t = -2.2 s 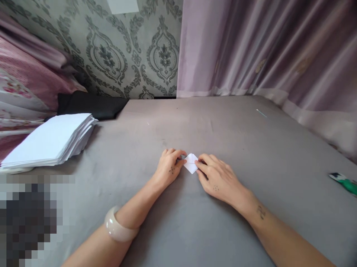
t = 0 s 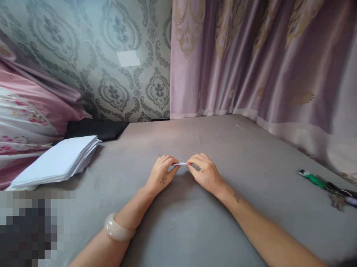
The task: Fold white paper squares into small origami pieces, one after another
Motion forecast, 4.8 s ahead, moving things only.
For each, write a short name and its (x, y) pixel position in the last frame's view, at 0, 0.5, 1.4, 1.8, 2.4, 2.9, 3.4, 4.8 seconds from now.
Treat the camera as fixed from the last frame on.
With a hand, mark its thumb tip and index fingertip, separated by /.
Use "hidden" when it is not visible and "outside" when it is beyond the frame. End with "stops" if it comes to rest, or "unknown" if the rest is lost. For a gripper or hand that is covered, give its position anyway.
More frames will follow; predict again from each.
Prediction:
left hand: (180, 165)/(179, 165) (181, 170)/(180, 174) (174, 167)/(173, 171) (174, 167)/(172, 172) (174, 167)/(177, 165) (174, 168)/(184, 167) (173, 168)/(183, 168) (163, 162)/(167, 161)
right hand: (190, 165)/(186, 166) (189, 168)/(186, 171) (187, 165)/(189, 169) (187, 165)/(189, 169) (186, 165)/(190, 167) (196, 169)/(185, 168) (195, 170)/(185, 168) (181, 176)/(178, 171)

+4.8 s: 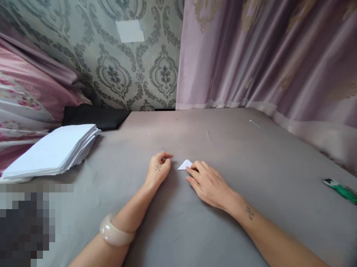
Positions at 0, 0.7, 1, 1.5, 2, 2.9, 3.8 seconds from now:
small folded white paper: (186, 165) (190, 168) (194, 171) (191, 159) (191, 161) (198, 177) (195, 164)
left hand: (169, 159)/(173, 157) (189, 170)/(186, 167) (197, 170)/(194, 167) (191, 164)/(187, 159) (193, 165)/(191, 161) (197, 172)/(194, 180) (198, 172)/(191, 162)
right hand: (190, 178)/(185, 171) (194, 170)/(190, 162) (200, 163)/(198, 153) (201, 165)/(193, 159) (198, 165)/(195, 164) (204, 179)/(198, 181) (199, 167)/(199, 166)

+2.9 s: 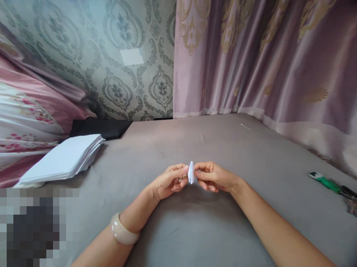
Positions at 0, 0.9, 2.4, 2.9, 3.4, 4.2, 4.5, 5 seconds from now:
small folded white paper: (191, 173) (188, 162) (191, 163) (191, 167) (188, 167) (186, 171) stops
left hand: (189, 168)/(188, 176) (190, 168)/(184, 160) (189, 167)/(190, 166) (195, 173)/(190, 179) (193, 171)/(191, 173) (183, 173)/(187, 171) (184, 174)/(186, 175) (183, 170)/(185, 175)
right hand: (195, 173)/(191, 177) (191, 165)/(192, 164) (194, 159)/(190, 161) (192, 161)/(189, 166) (191, 163)/(191, 168) (192, 172)/(185, 172) (190, 175)/(186, 173) (190, 171)/(188, 173)

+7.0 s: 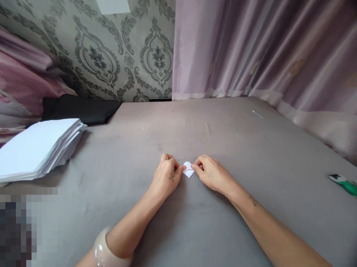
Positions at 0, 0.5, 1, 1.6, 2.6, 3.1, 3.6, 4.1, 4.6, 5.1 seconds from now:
small folded white paper: (189, 169) (188, 170) (191, 169) (190, 164) (186, 170) (191, 164) (187, 174) (190, 171) (191, 161) (189, 164)
left hand: (183, 167)/(180, 171) (185, 164)/(182, 166) (194, 167)/(186, 169) (188, 163)/(187, 156) (189, 164)/(187, 167) (191, 164)/(191, 164) (193, 173)/(188, 176) (191, 164)/(191, 169) (191, 167)/(189, 165) (186, 168)/(188, 168)
right hand: (194, 165)/(196, 170) (194, 165)/(196, 170) (199, 164)/(197, 169) (197, 165)/(191, 162) (195, 160)/(188, 171) (197, 163)/(196, 168) (191, 177)/(190, 175) (191, 174)/(192, 172) (192, 168)/(192, 160) (197, 166)/(191, 167)

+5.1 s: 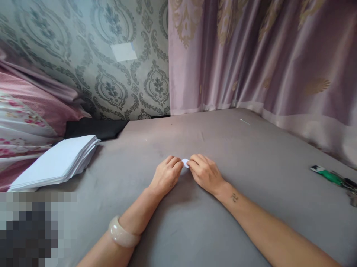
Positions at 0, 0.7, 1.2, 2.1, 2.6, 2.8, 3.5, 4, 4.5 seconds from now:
small folded white paper: (185, 163) (184, 165) (184, 166) (185, 166) (185, 167) (186, 168) (188, 171) (185, 169) (185, 167)
left hand: (182, 166)/(185, 167) (183, 166)/(185, 170) (184, 166)/(181, 171) (183, 168)/(182, 166) (185, 168)/(184, 167) (184, 164)/(185, 167) (186, 168)/(181, 180) (184, 163)/(183, 178) (184, 166)/(182, 176)
right hand: (191, 164)/(187, 166) (187, 165)/(186, 169) (183, 167)/(188, 168) (186, 168)/(191, 168) (187, 166)/(188, 168) (188, 168)/(189, 171) (188, 166)/(188, 175) (186, 166)/(192, 179) (188, 163)/(186, 174)

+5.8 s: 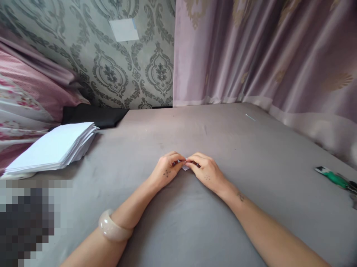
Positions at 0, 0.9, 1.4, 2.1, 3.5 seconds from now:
small folded white paper: (185, 165) (187, 163) (188, 162) (187, 165) (179, 162)
left hand: (184, 162)/(187, 163) (173, 164)/(182, 164) (180, 160)/(181, 165) (179, 163)/(182, 165) (177, 157)/(180, 156)
right hand: (188, 163)/(185, 164) (199, 164)/(193, 164) (200, 166)/(190, 165) (195, 169)/(192, 175) (186, 173)/(181, 176)

